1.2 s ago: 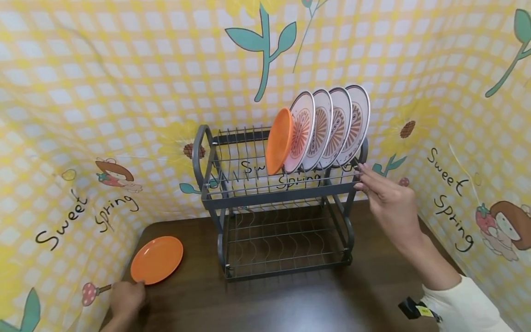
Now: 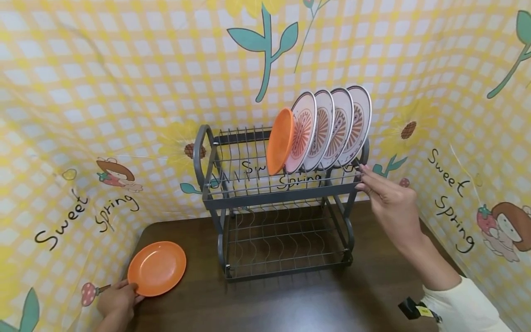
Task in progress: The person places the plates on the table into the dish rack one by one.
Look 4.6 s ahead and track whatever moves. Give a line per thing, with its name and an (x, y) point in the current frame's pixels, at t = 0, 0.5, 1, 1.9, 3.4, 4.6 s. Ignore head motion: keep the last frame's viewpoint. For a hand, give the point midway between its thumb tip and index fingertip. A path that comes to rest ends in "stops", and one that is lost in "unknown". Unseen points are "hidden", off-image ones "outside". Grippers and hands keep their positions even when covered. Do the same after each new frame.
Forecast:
orange plate: (157, 268) (144, 250) (144, 222) (136, 189) (229, 162) (262, 168)
left hand: (128, 282) (117, 261) (112, 231) (96, 200) (185, 165) (217, 163)
right hand: (347, 180) (347, 180) (346, 181) (346, 181) (352, 175) (286, 171)

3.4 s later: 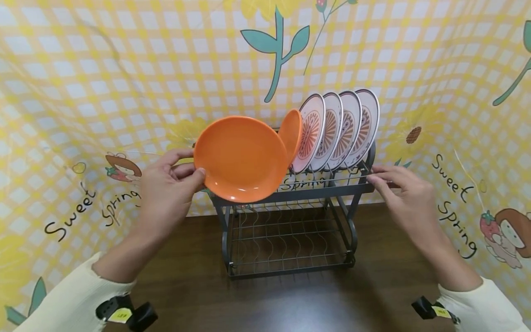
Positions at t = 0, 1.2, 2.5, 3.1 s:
orange plate: (241, 160) (274, 166) (276, 106) (268, 130)
left hand: (197, 161) (227, 160) (234, 186) (233, 186)
right hand: (359, 176) (296, 170) (285, 103) (269, 115)

